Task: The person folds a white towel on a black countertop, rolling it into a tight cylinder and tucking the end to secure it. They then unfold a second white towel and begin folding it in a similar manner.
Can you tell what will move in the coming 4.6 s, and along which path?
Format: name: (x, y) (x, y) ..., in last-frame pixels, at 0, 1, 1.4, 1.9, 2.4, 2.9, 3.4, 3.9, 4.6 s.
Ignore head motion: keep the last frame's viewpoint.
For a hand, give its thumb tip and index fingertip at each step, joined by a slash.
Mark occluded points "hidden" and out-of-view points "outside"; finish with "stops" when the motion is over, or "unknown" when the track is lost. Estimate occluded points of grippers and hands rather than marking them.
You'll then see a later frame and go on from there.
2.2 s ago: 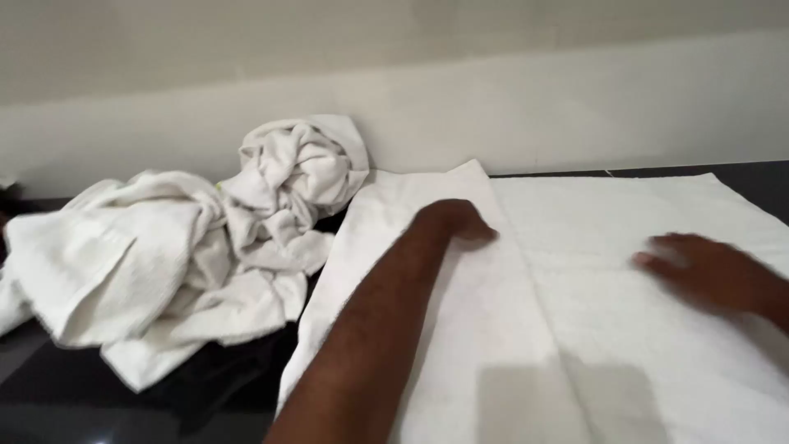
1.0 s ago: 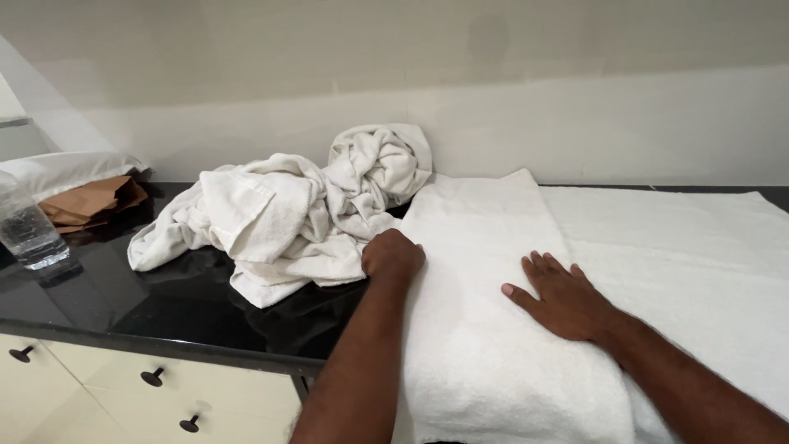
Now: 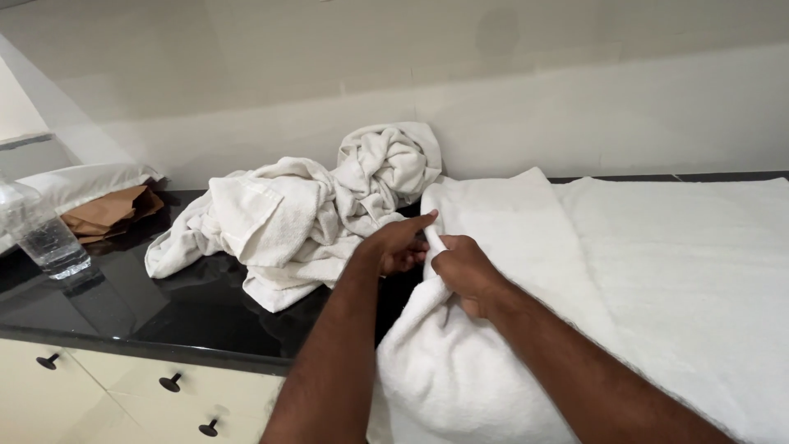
white towel: (573, 308) (752, 326) (694, 318) (540, 315) (552, 311) (562, 319) (547, 306) (539, 295) (566, 314)
left hand: (435, 215)/(427, 241) (637, 246)/(607, 231) (601, 249)/(572, 241) (447, 247)/(425, 231) (569, 259)/(545, 237) (609, 290)/(568, 268) (576, 260)/(562, 251) (648, 266)/(639, 252) (655, 255)/(642, 273)
right hand: (435, 267)/(419, 254) outside (740, 275)/(716, 267) (539, 274)/(537, 233) (603, 277)/(600, 260) (652, 341)/(662, 338) (607, 285)/(599, 268) (615, 290)/(609, 274) (651, 281)/(654, 288)

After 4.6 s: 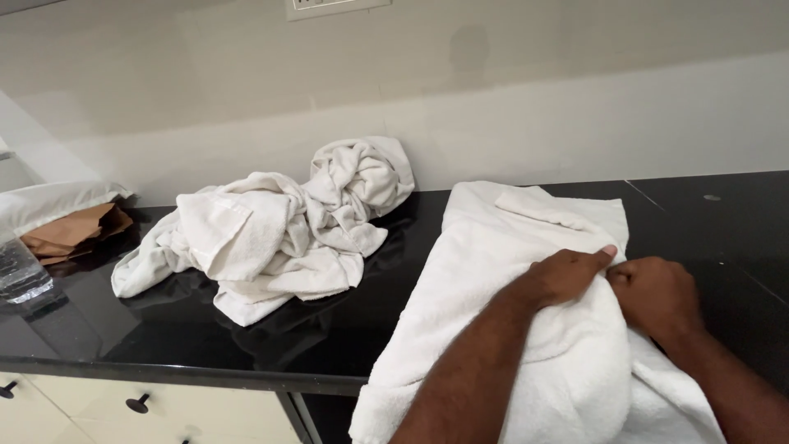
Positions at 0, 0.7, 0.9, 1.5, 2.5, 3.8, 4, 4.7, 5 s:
white towel: (536, 314) (529, 304) (531, 303) (528, 290) (539, 296) (516, 310) (518, 318) (516, 299) (538, 296)
left hand: (609, 252)/(601, 271) (457, 233)/(436, 235) (473, 250)/(448, 257) (466, 205)/(452, 219) (475, 207)/(473, 183) (453, 244)/(417, 253) (463, 260)/(429, 269) (452, 251)/(435, 226) (461, 247)/(437, 222)
right hand: (610, 279)/(613, 285) (606, 265)/(630, 269) (587, 256)/(624, 263) (540, 229)/(564, 224) (594, 217)/(615, 204) (582, 294)/(624, 323) (581, 280)/(606, 297) (578, 279)/(589, 291) (604, 242)/(609, 260)

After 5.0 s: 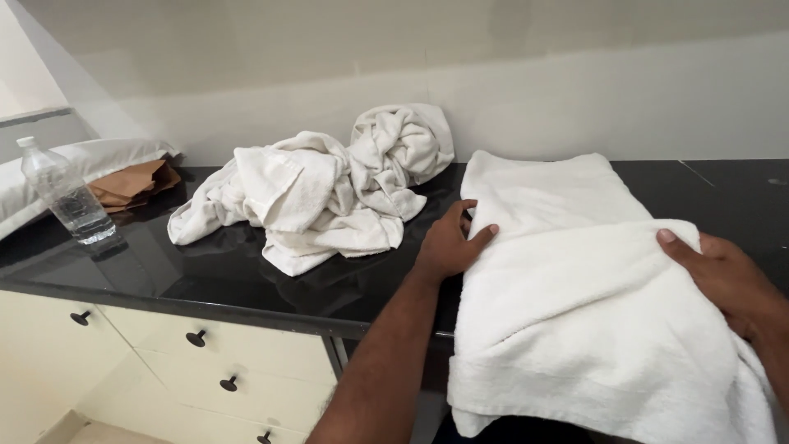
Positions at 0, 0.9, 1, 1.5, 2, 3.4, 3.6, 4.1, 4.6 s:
white towel: (579, 290) (570, 283) (567, 282) (553, 285) (553, 285) (584, 304) stops
left hand: (497, 231)/(471, 204) (480, 215)/(468, 188) (479, 215)/(469, 189) (474, 215)/(465, 191) (470, 211)/(460, 188) (491, 245)/(474, 216) (496, 248)/(468, 211) (508, 269)/(467, 219) (515, 244)/(488, 204)
right hand: (661, 235)/(663, 255) (651, 228)/(657, 262) (650, 230)/(656, 265) (608, 283)/(648, 269) (626, 266)/(645, 262) (694, 270)/(692, 280) (687, 303)/(695, 277) (682, 334)/(737, 307) (663, 255)/(678, 231)

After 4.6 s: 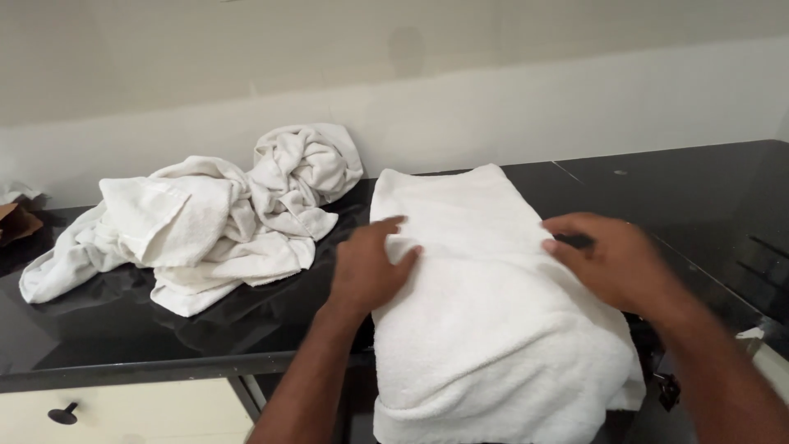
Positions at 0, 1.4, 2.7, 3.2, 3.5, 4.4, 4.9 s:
white towel: (481, 296) (466, 291) (463, 258) (459, 238) (463, 239) (472, 203) (462, 218)
left hand: (420, 254)/(394, 217) (459, 277)/(442, 252) (481, 293)/(439, 257) (453, 267)/(427, 239) (441, 315)/(434, 264) (369, 234)/(387, 192) (379, 226)/(373, 224)
right hand: (538, 249)/(549, 226) (474, 268)/(489, 238) (486, 262)/(494, 237) (509, 297)/(506, 253) (512, 324)/(496, 261) (599, 188)/(587, 173) (561, 217)/(541, 246)

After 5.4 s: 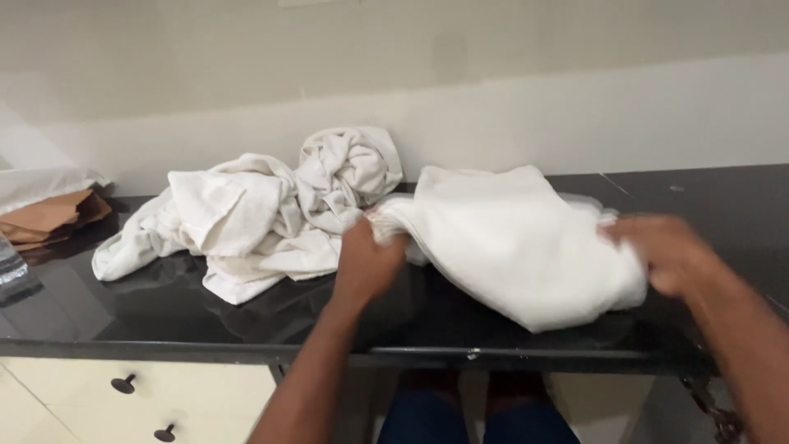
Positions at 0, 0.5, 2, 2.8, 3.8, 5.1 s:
white towel: (505, 241) (522, 300) (499, 296) (510, 309) (499, 262) (487, 238)
left hand: (403, 224)/(403, 212) (403, 257)/(413, 275) (431, 251)/(398, 218) (388, 407)/(433, 323) (430, 282)/(432, 260) (424, 276)/(424, 249)
right hand: (605, 217)/(602, 219) (617, 263)/(654, 272) (549, 253)/(576, 223) (575, 355)/(574, 329) (549, 311)/(539, 282) (590, 293)/(575, 272)

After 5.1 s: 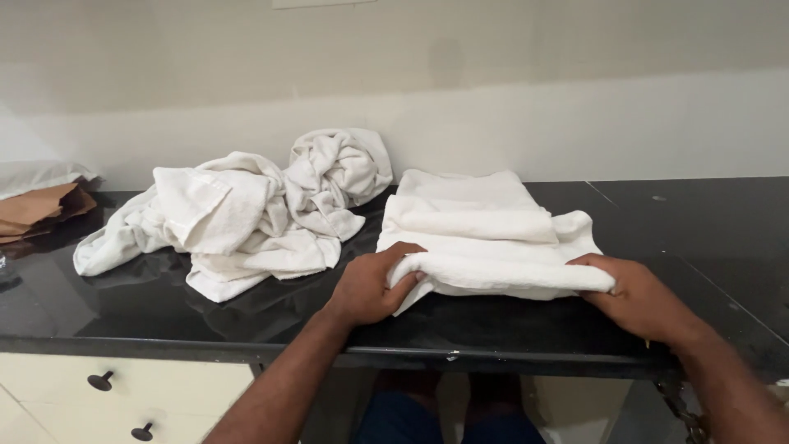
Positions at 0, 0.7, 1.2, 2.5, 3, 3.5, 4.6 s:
white towel: (481, 241) (496, 247) (480, 246) (475, 243) (497, 249) (500, 251) (494, 243)
left hand: (419, 275)/(420, 249) (410, 304)/(436, 251) (403, 248)/(389, 261) (384, 256)/(384, 233) (446, 286)/(431, 264) (449, 241)/(401, 268) (438, 249)/(418, 259)
right hand: (579, 296)/(565, 276) (586, 275)/(604, 282) (530, 272)/(530, 258) (520, 309)/(519, 270) (542, 264)/(560, 281) (557, 250)/(595, 291) (540, 304)/(527, 236)

